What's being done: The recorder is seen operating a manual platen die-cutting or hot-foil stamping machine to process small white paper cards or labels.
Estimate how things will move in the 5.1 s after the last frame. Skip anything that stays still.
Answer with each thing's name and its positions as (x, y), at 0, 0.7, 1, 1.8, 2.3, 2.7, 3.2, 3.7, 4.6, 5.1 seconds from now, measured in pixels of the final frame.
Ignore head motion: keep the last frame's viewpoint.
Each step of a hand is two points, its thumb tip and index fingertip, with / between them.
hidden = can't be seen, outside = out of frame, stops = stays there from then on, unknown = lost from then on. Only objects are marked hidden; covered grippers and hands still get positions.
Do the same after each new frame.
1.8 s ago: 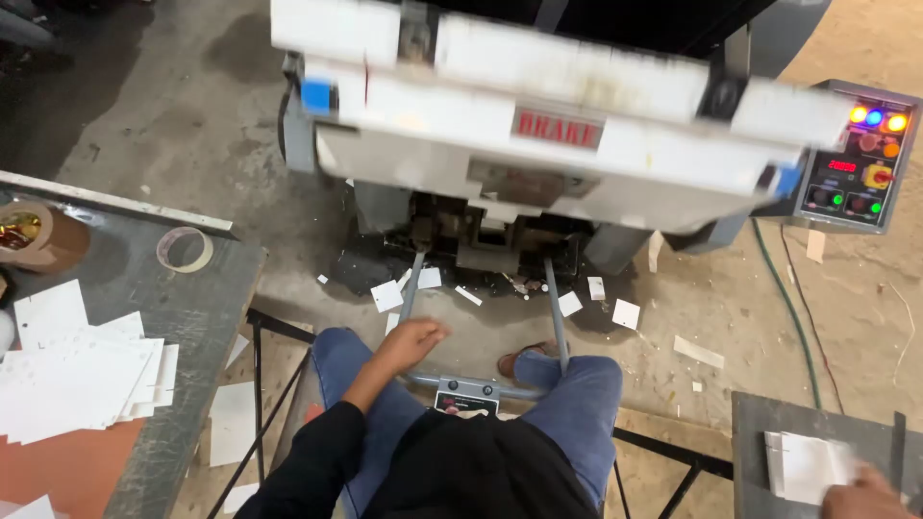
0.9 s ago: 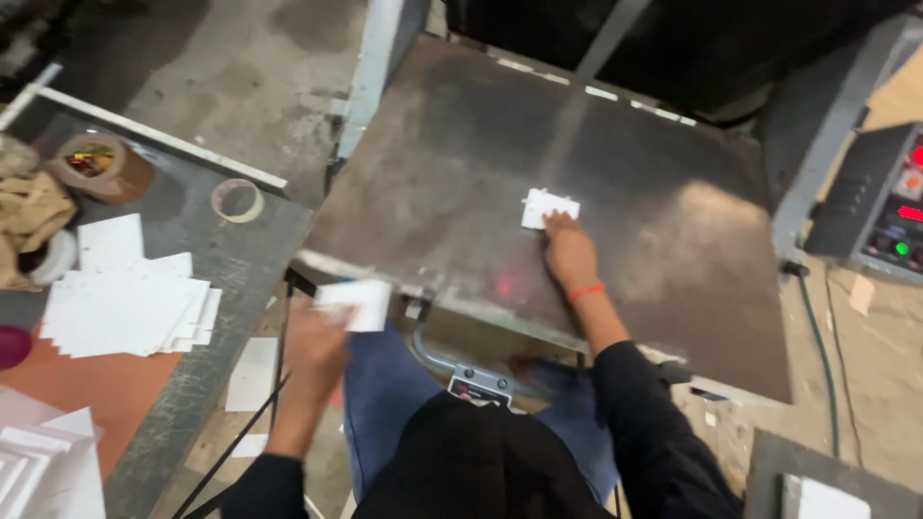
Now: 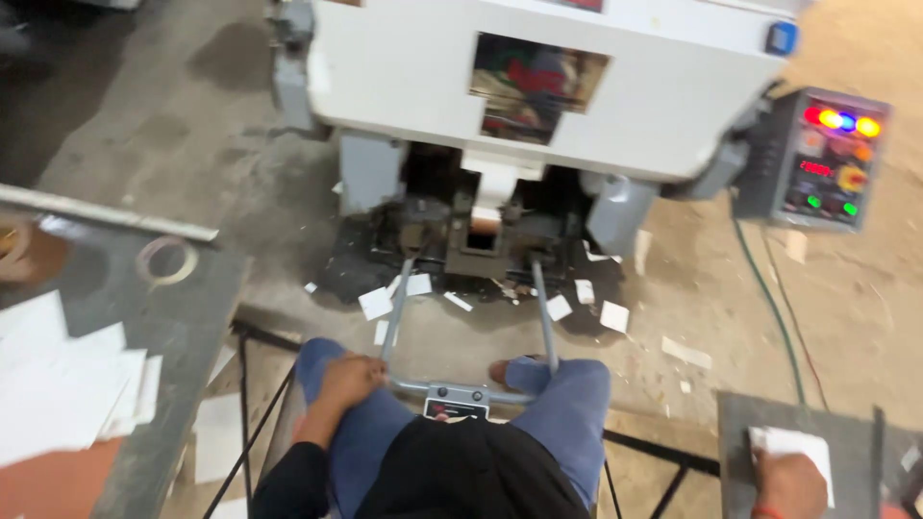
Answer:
small white card: hidden hidden (508, 155) (115, 360) hidden hidden hidden hidden hidden hidden
small white card: (798, 458) (784, 447) (761, 290) (495, 160) hidden hidden hidden (486, 203) (501, 300) (79, 358)
small white card: hidden hidden (804, 459) hidden hidden (784, 456) (804, 456) (781, 430) (799, 376) (490, 226)
left hand: (379, 371)/(377, 361) (416, 344)/(419, 340) (509, 244)/(509, 243) (143, 386)/(145, 363) (202, 361)/(190, 353) (417, 371)/(419, 358) (417, 357)/(417, 350) (444, 368)/(434, 363) (498, 360)/(501, 307) (98, 374)/(86, 360)
right hand: (760, 446)/(784, 472) (782, 468)/(787, 468) (770, 332)/(767, 312) (485, 178)/(498, 159) (691, 309)/(689, 291) (760, 460)/(779, 472) (766, 433)/(822, 464) (751, 429)/(802, 444) (790, 394)/(786, 377) (494, 248)/(488, 235)

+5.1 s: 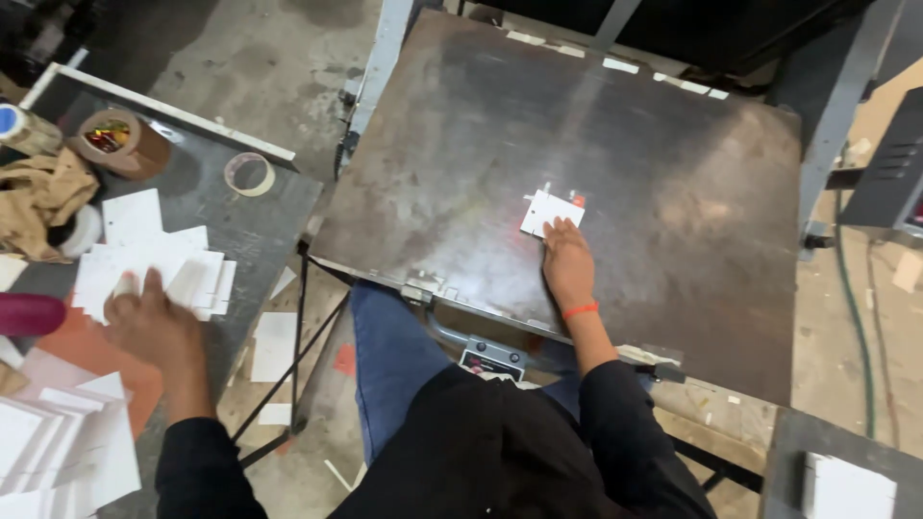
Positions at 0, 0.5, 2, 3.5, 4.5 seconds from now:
small white card: (552, 216) (550, 211) (554, 182) hidden (357, 282)
small white card: (854, 492) (854, 492) (854, 492) (840, 516) (558, 201)
left hand: (176, 294)/(168, 279) (380, 340)/(386, 332) (486, 345)/(481, 339) (482, 358)/(483, 349) (358, 312)/(362, 297)
right hand: (553, 240)/(549, 225) (545, 237)/(543, 220) (534, 199)/(551, 183) (807, 517)/outside (566, 224)/(556, 206)

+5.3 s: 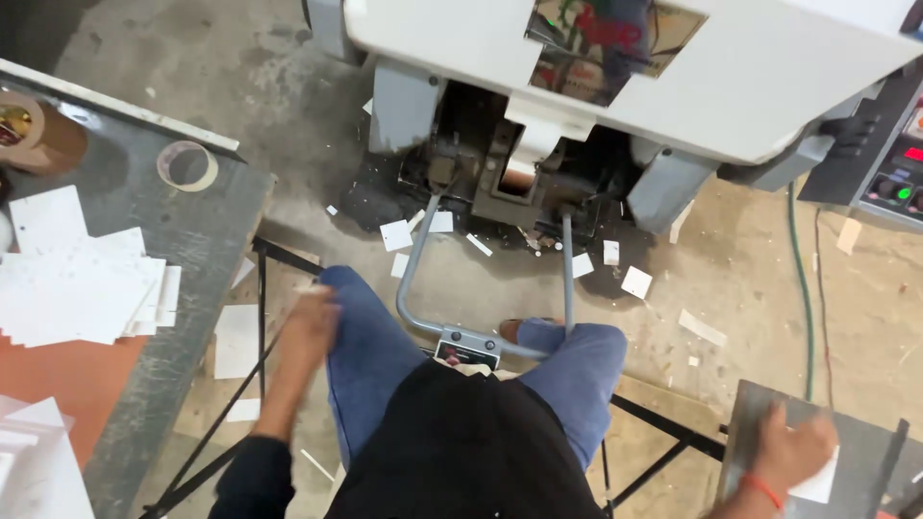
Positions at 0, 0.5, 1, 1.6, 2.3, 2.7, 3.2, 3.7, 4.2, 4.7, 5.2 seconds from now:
small white card: hidden hidden hidden (484, 287) (110, 313) hidden hidden hidden hidden hidden hidden
small white card: (812, 473) (797, 463) (679, 355) (519, 210) hidden hidden hidden (563, 111) (472, 282) (79, 322) hidden
small white card: hidden hidden (827, 466) (827, 466) (827, 466) (789, 440) (791, 460) (839, 374) (520, 206) (580, 43) hidden
left hand: (332, 316)/(328, 302) (438, 327)/(436, 322) (478, 295)/(485, 296) (469, 331)/(476, 290) (144, 335)/(117, 322) (398, 322)/(396, 316) (438, 324)/(435, 318) (532, 249)/(539, 247) (460, 333)/(470, 290) (106, 357)/(92, 340) (325, 302)/(328, 292)
right hand: (769, 404)/(792, 413) (783, 455)/(776, 456) unknown

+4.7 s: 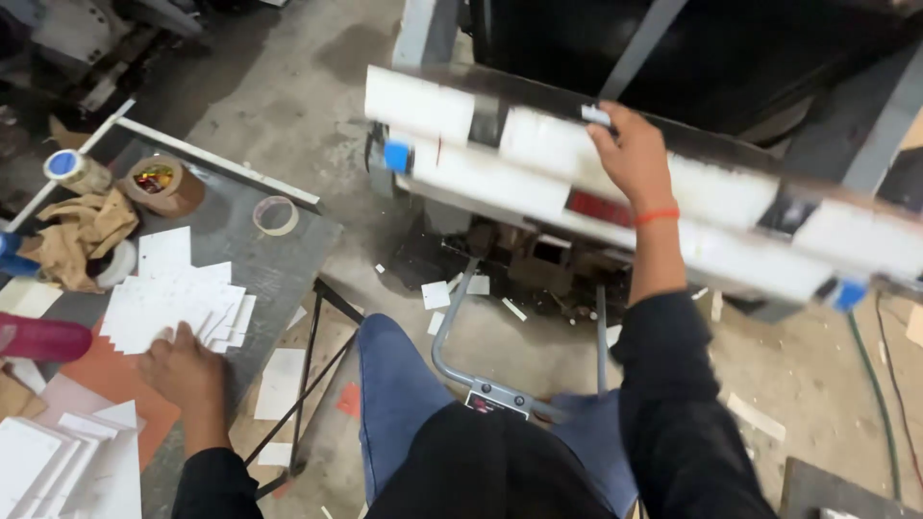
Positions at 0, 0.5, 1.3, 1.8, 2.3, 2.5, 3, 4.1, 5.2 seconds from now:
small white card: (596, 115) hidden hidden (569, 241) (319, 284) (188, 304) hidden hidden hidden
small white card: outside outside outside (685, 306) (574, 199) (592, 139) hidden (606, 168) (203, 303)
left hand: (190, 345)/(183, 329) (371, 327)/(374, 319) (479, 369)/(480, 360) (566, 311)/(570, 283) (317, 315)/(319, 303) (201, 339)/(204, 324) (390, 333)/(392, 323) (561, 321)/(567, 317) (229, 334)/(214, 319)
right hand: (583, 144)/(597, 120) outside outside (690, 359)/(698, 328) (581, 218)/(575, 211) (586, 151)/(599, 138) (809, 446)/(816, 429) (915, 509)/(921, 479) (637, 165)/(641, 155)

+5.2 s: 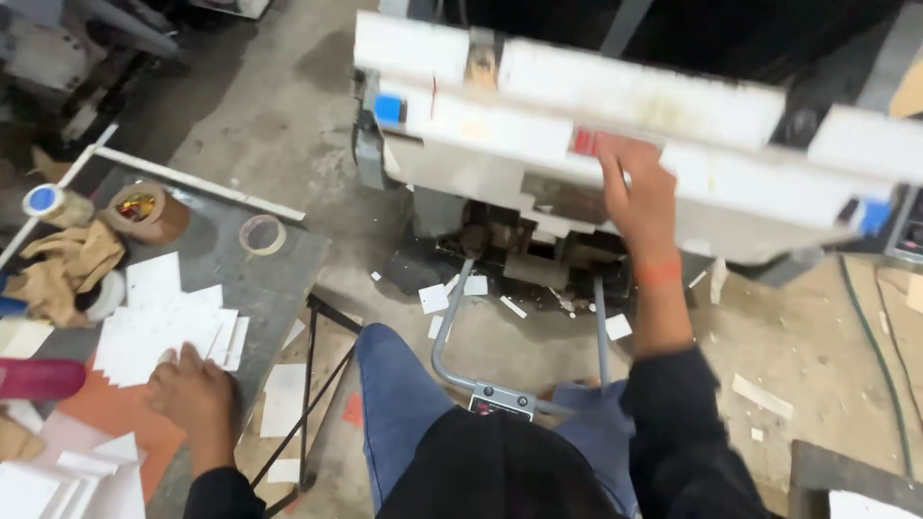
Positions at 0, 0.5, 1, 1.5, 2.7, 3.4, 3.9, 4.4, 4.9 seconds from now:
small white card: (870, 507) (838, 500) outside (823, 332) hidden hidden (581, 108) (534, 295) (186, 334)
small white card: hidden hidden hidden (868, 518) (868, 518) outside (913, 501) (556, 257) (569, 160)
left hand: (211, 361)/(195, 348) (458, 386)/(463, 374) (467, 350)/(468, 344) (589, 283)/(579, 277) (307, 352)/(304, 342) (465, 356)/(463, 352) (512, 332)/(508, 330) (534, 362)/(539, 312) (196, 360)/(193, 344)
right hand: (601, 161)/(605, 150) (802, 499)/(824, 514) outside (835, 377)/(837, 360) (647, 311)/(644, 296) outside/(841, 510) outside (561, 284)/(551, 260) (559, 180)/(572, 157)

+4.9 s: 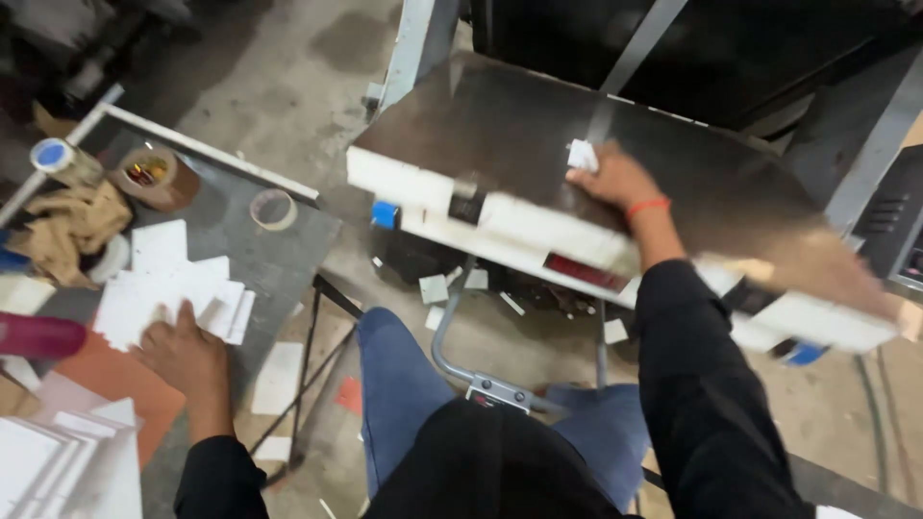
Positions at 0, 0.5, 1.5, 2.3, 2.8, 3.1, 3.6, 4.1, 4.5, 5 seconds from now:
small white card: (583, 156) (595, 138) (623, 98) (402, 295) (167, 316) hidden hidden hidden hidden hidden
small white card: outside outside hidden (565, 212) hidden hidden hidden (593, 114) (557, 257) (251, 275)
small white card: hidden hidden outside outside outside outside outside (715, 399) (588, 247) (581, 163)
left hand: (192, 327)/(191, 311) (384, 296)/(388, 285) (518, 284)/(519, 292) (393, 319)/(406, 307) (190, 346)/(182, 333) (374, 331)/(376, 316) (470, 346)/(465, 344) (524, 310)/(523, 308) (554, 313)/(556, 263) (243, 309)/(252, 295)
right hand: (571, 176)/(586, 153) (764, 429)/(770, 416) unknown

